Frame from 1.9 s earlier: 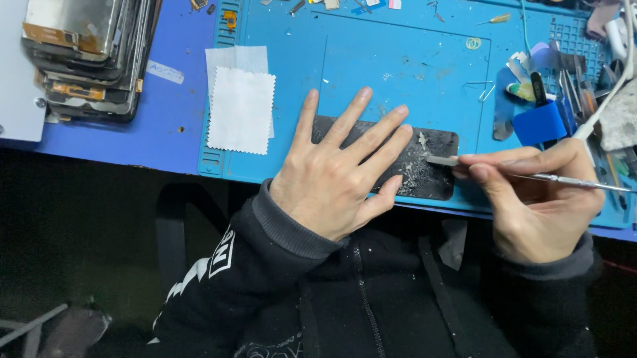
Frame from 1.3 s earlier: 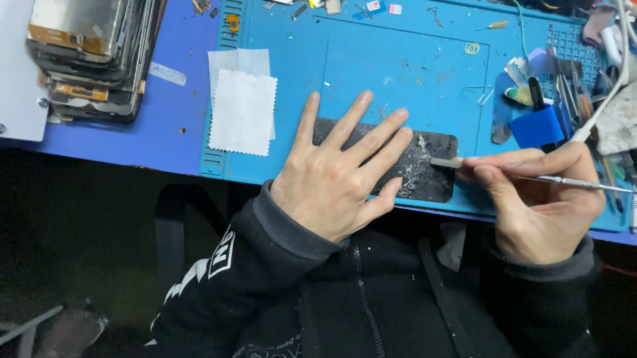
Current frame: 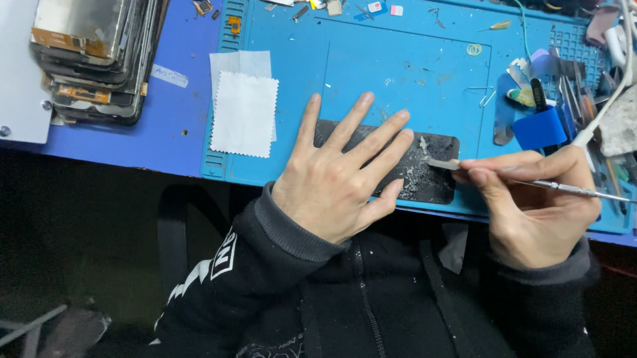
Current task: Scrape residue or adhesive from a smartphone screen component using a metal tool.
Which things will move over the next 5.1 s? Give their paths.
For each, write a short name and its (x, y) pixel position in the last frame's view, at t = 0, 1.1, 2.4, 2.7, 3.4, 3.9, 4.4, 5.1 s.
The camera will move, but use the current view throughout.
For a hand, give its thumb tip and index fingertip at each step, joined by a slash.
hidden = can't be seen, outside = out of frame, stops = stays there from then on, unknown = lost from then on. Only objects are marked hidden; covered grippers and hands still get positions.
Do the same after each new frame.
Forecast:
right hand: (481, 163)/(522, 164) (485, 163)/(522, 166) (468, 176)/(497, 180) (467, 173)/(495, 178) (467, 172)/(496, 177) (473, 170)/(505, 176) (470, 173)/(499, 182) (469, 175)/(498, 184)

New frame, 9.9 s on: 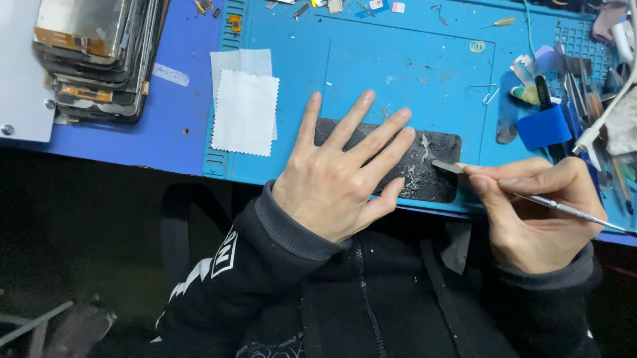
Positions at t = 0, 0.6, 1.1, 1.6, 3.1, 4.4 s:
right hand: (480, 174)/(519, 179) (475, 173)/(515, 180) (474, 174)/(514, 185) (470, 171)/(511, 185) (471, 173)/(513, 184) (463, 168)/(505, 184)

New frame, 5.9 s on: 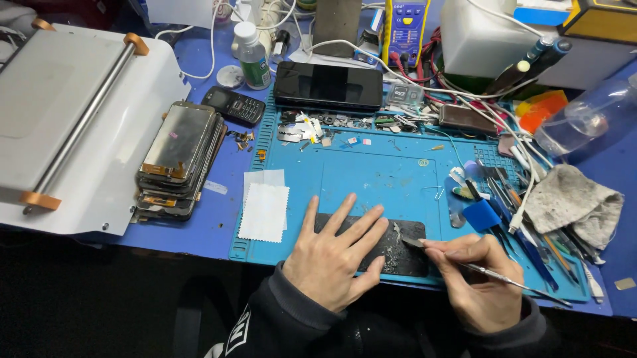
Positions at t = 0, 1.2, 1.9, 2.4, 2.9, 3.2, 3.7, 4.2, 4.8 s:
metal scraper tool: (485, 271) (496, 273) (506, 272) (498, 259) (499, 264) (493, 266) (496, 264) (488, 269) (486, 277)
right hand: (433, 252)/(455, 259) (440, 252)/(462, 260) (450, 250)/(475, 247) (447, 254)/(466, 244) (445, 251)/(457, 249) (438, 251)/(455, 254) (440, 247)/(462, 257) (437, 248)/(461, 253) (434, 253)/(461, 258)

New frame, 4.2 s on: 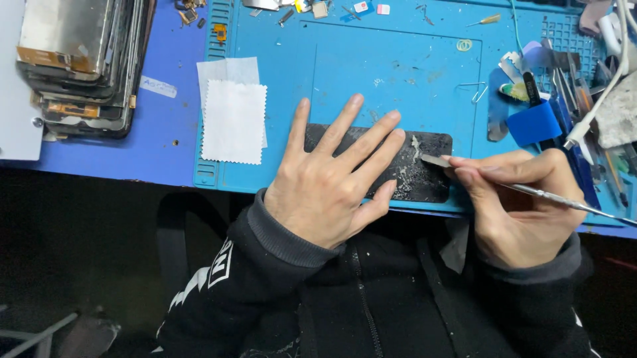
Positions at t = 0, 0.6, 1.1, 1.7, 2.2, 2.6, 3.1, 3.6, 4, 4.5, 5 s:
metal scraper tool: (535, 192) (529, 201) (529, 202) (525, 203) (524, 201) (526, 200) (530, 199) (526, 200) (533, 198) (526, 200) (523, 202)
right hand: (466, 165)/(501, 171) (460, 170)/(499, 178) (464, 170)/(503, 182) (459, 169)/(494, 182) (456, 168)/(493, 180) (456, 169)/(490, 178) (465, 169)/(501, 181) (455, 168)/(487, 187) (468, 170)/(502, 180) (456, 168)/(489, 179) (453, 169)/(488, 181)

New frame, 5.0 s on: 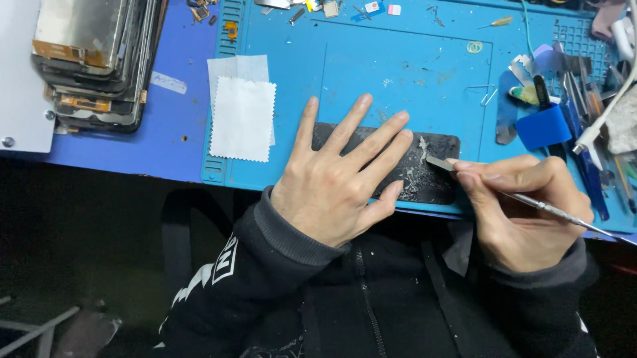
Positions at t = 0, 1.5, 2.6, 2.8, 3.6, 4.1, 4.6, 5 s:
metal scraper tool: (535, 204) (537, 206) (535, 204) (537, 206) (533, 204) (547, 223) (532, 223) (533, 219)
right hand: (465, 169)/(501, 182) (468, 170)/(503, 186) (465, 171)/(490, 185) (465, 179)/(488, 191) (462, 173)/(488, 183) (467, 173)/(498, 192) stops

